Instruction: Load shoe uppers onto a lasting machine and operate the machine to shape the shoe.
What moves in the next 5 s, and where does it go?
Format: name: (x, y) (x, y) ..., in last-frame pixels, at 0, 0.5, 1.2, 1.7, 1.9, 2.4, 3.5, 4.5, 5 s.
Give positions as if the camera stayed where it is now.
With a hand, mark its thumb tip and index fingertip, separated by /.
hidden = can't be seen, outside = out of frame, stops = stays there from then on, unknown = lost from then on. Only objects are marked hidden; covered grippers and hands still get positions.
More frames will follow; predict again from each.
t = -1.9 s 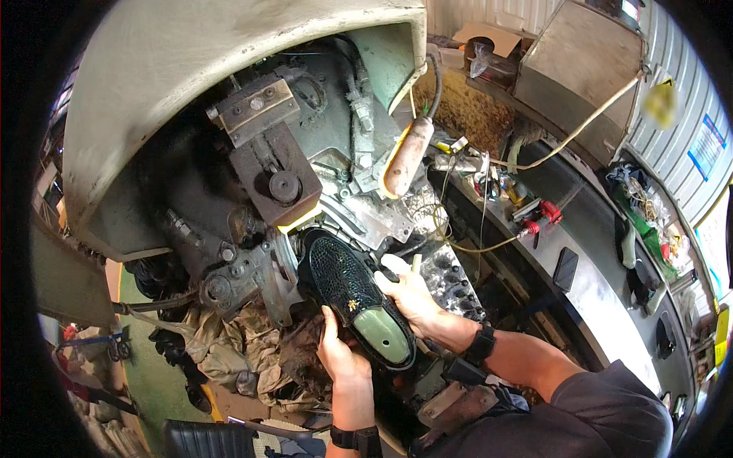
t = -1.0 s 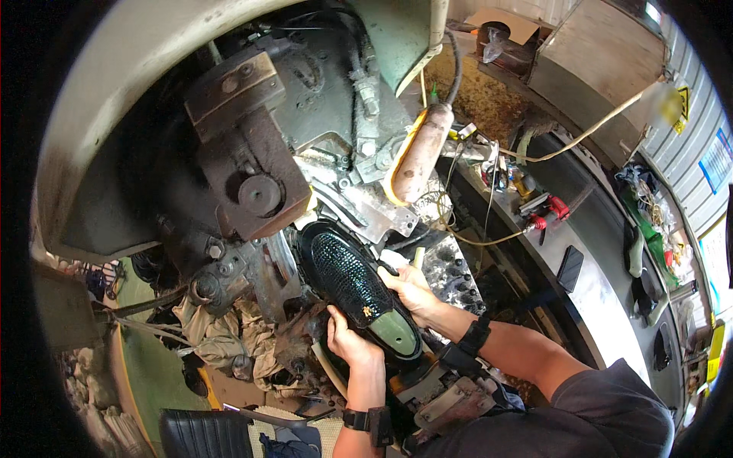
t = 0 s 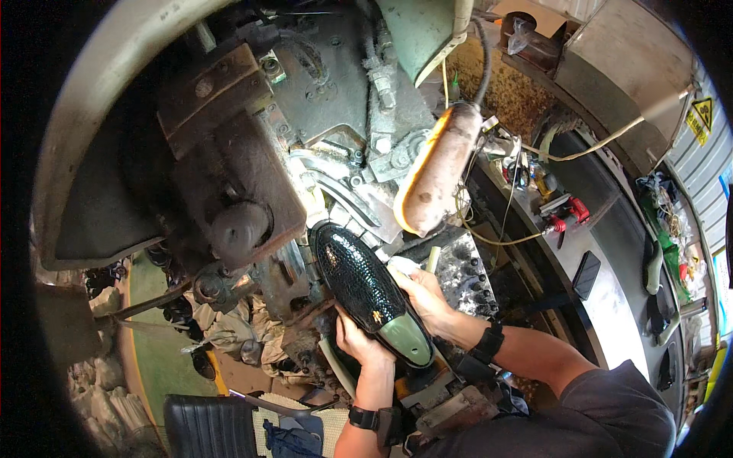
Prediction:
black textured loafer on green last: (370, 293) (387, 301) stops
black textured loafer on green last: hidden hidden hidden (342, 444) outside (628, 372) (672, 418) stops
black textured shoe upper: (667, 368) (667, 368) (667, 368) (667, 368) (667, 368) (667, 368) (678, 367) (652, 397) (653, 373)
pale green shoe last: (668, 329) (668, 329) (668, 329) (668, 329) (668, 329) (668, 329) (668, 329) (634, 374) (652, 350)
left hand: (336, 303)/(350, 288) (340, 403)/(339, 401) (378, 362)/(386, 355) (283, 445)/(277, 423) (261, 419)/(269, 389) (567, 352)/(567, 342) (592, 340)/(591, 335) (632, 377)/(626, 383) (652, 362)/(649, 361)
right hand: (390, 269)/(381, 269) (491, 271)/(489, 272) (507, 312)/(507, 312) (506, 339)/(507, 313) outside/(471, 430) (621, 384)/(617, 371) (676, 368)/(675, 371) (632, 395)/(640, 392) (663, 391)/(664, 385)

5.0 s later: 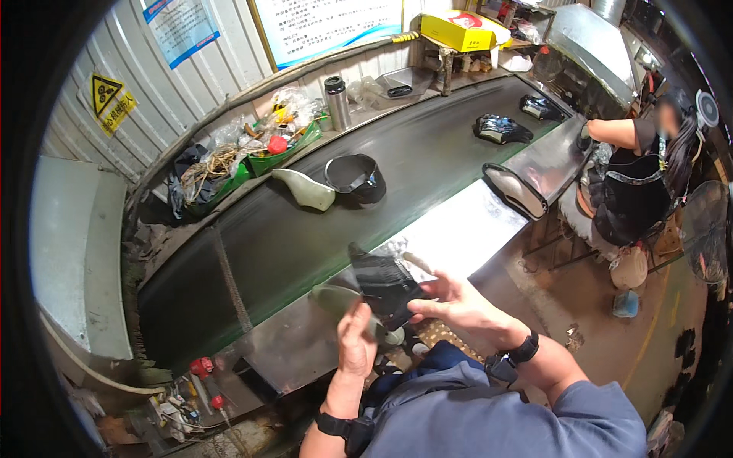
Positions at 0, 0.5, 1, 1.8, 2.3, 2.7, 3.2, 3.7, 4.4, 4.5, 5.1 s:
black textured shoe upper: (385, 284) (334, 344) (313, 295) (359, 321) (364, 328) (336, 353) outside outside outside stops
pale green shoe last: (341, 302) (341, 302) (341, 302) (386, 337) (391, 342) (368, 358) outside outside outside stops
left hand: (360, 305)/(363, 292) (279, 329)/(303, 330) (271, 312)/(304, 291) (313, 293)/(313, 298) (338, 298)/(323, 304) (292, 328)/(289, 337) outside unknown
right hand: (414, 303)/(411, 268) (369, 384)/(376, 352) (336, 317)/(340, 304) (390, 356)/(388, 316) (404, 359)/(386, 326) (381, 364)/(357, 321) outside/(286, 446) outside outside outside outside

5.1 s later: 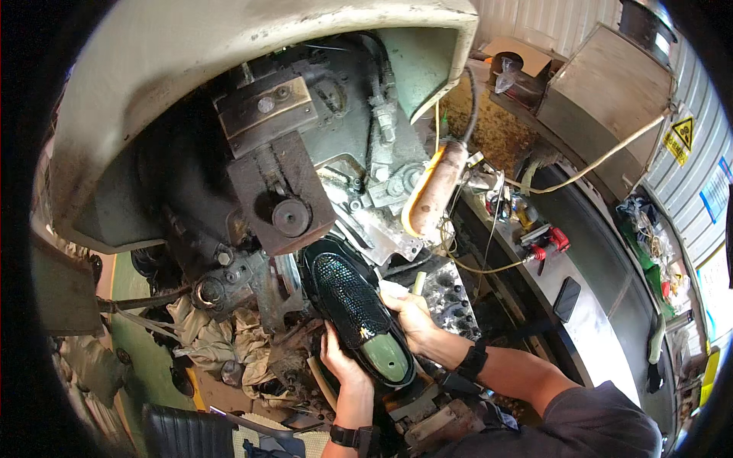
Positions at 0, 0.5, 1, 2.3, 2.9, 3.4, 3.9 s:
black textured loafer on green last: hidden hidden hidden hidden (476, 426) (625, 400) (666, 418)
black shoe upper with beige lining: (639, 445) (639, 445) (639, 445) (639, 445) (639, 445) (639, 445) (623, 448)
left hand: (323, 323)/(340, 312) (331, 321)/(340, 314) (327, 321)/(339, 313) (378, 406)/(366, 390) (337, 407)/(337, 377) (571, 374)/(566, 370) (597, 364)/(589, 360)
right hand: (381, 293)/(373, 288) (383, 287)/(374, 284) (385, 290)/(374, 287) (497, 292)/(491, 287) outside/(514, 447) (634, 413)/(631, 408) (639, 434)/(644, 437)

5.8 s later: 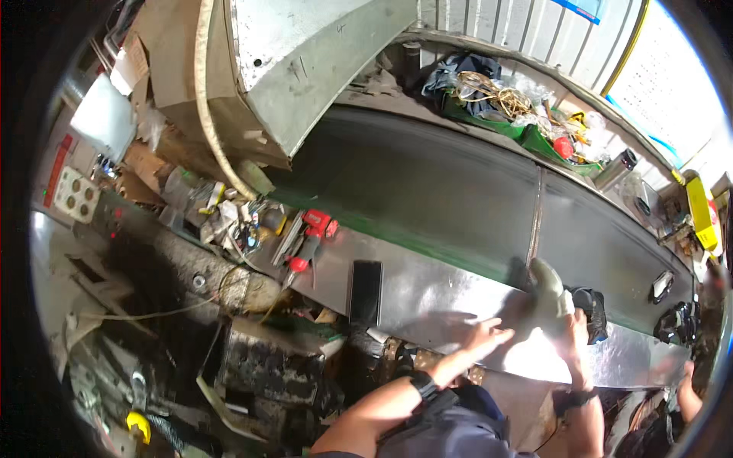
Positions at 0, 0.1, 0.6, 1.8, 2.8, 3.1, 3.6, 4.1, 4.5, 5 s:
black textured shoe upper: (589, 314) (589, 314) (582, 347) (558, 350) (587, 380) (590, 355) (578, 329) (499, 328) (490, 339) (481, 345)
pale green shoe last: (547, 295) (525, 319) (492, 311) hidden hidden hidden hidden (487, 363) (475, 371) (472, 376)
left hand: (510, 333)/(499, 318) (526, 326)/(518, 317) (529, 330)/(529, 319) (555, 359)/(528, 366) (536, 395)/(548, 359) (532, 390)/(536, 363) (504, 306)/(512, 307) (477, 274)/(470, 276) (470, 282)/(458, 283) (460, 293)/(448, 290)
right hand: (553, 330)/(571, 311) (529, 355)/(551, 337) (569, 379)/(588, 360) (537, 378)/(545, 336) (549, 444)/(597, 361) (566, 418)/(578, 353) (593, 388)/(584, 346) (470, 390)/(484, 373) (469, 389)/(503, 355) (469, 393)/(494, 359)

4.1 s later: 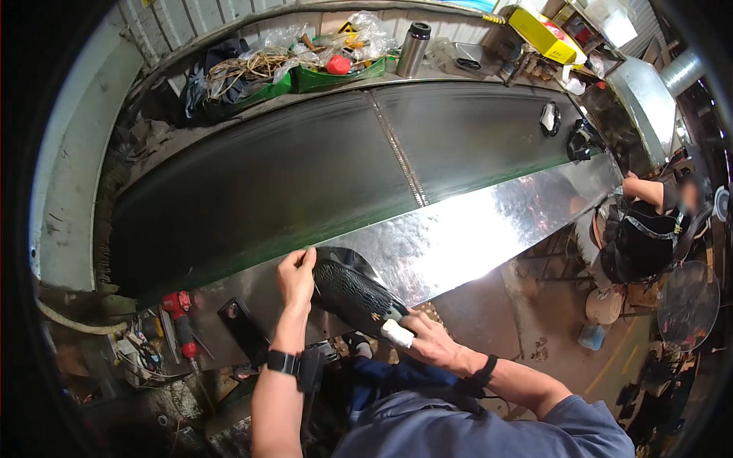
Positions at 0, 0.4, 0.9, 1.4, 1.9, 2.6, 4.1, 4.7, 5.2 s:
black textured shoe upper: (355, 291) (357, 305) (351, 318) (301, 428) outside outside outside stops
pale green shoe last: (393, 315) (391, 328) (391, 336) (373, 425) outside outside outside stops
left hand: (311, 250)/(309, 255) (313, 261)/(307, 268) (310, 279)/(301, 284) (233, 407)/(229, 405) unknown
right hand: (398, 351)/(392, 330) (396, 351)/(396, 301) (397, 355)/(388, 312) (302, 410)/(287, 384) outside outside outside outside outside

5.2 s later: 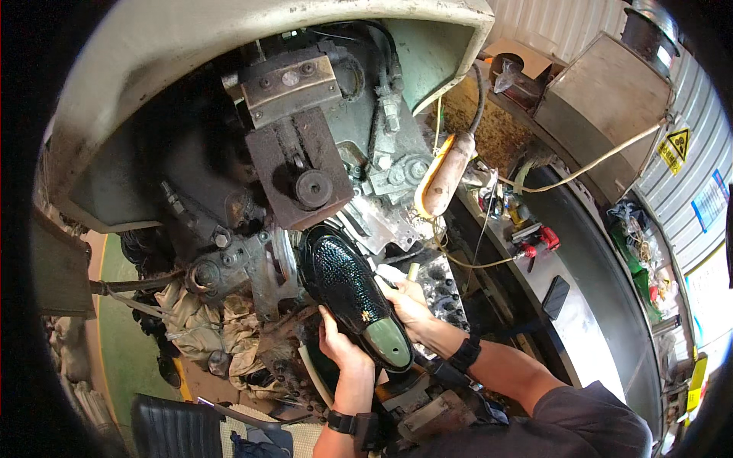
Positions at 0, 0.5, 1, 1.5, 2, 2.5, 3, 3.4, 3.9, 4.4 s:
black textured shoe upper: hidden hidden hidden hidden hidden hidden hidden hidden (347, 457) (578, 398)
pale green shoe last: hidden hidden hidden hidden hidden hidden hidden hidden outside (578, 429)
left hand: (318, 308)/(334, 296) (319, 313)/(337, 300) (318, 309)/(335, 298) (319, 309)/(331, 301) (316, 309)/(332, 294) (314, 417)/(314, 417) (345, 367)/(341, 360) (379, 393)/(368, 377) (264, 438)/(256, 396) (574, 390)/(566, 347)
right hand: (376, 280)/(372, 275) (376, 283)/(372, 277) (375, 278)/(370, 273) (373, 277)/(363, 273) (373, 276)/(363, 278) (506, 302)/(477, 286) (421, 297)/(416, 286) (404, 343)/(404, 304) outside/(409, 437) (518, 433)/(556, 393)

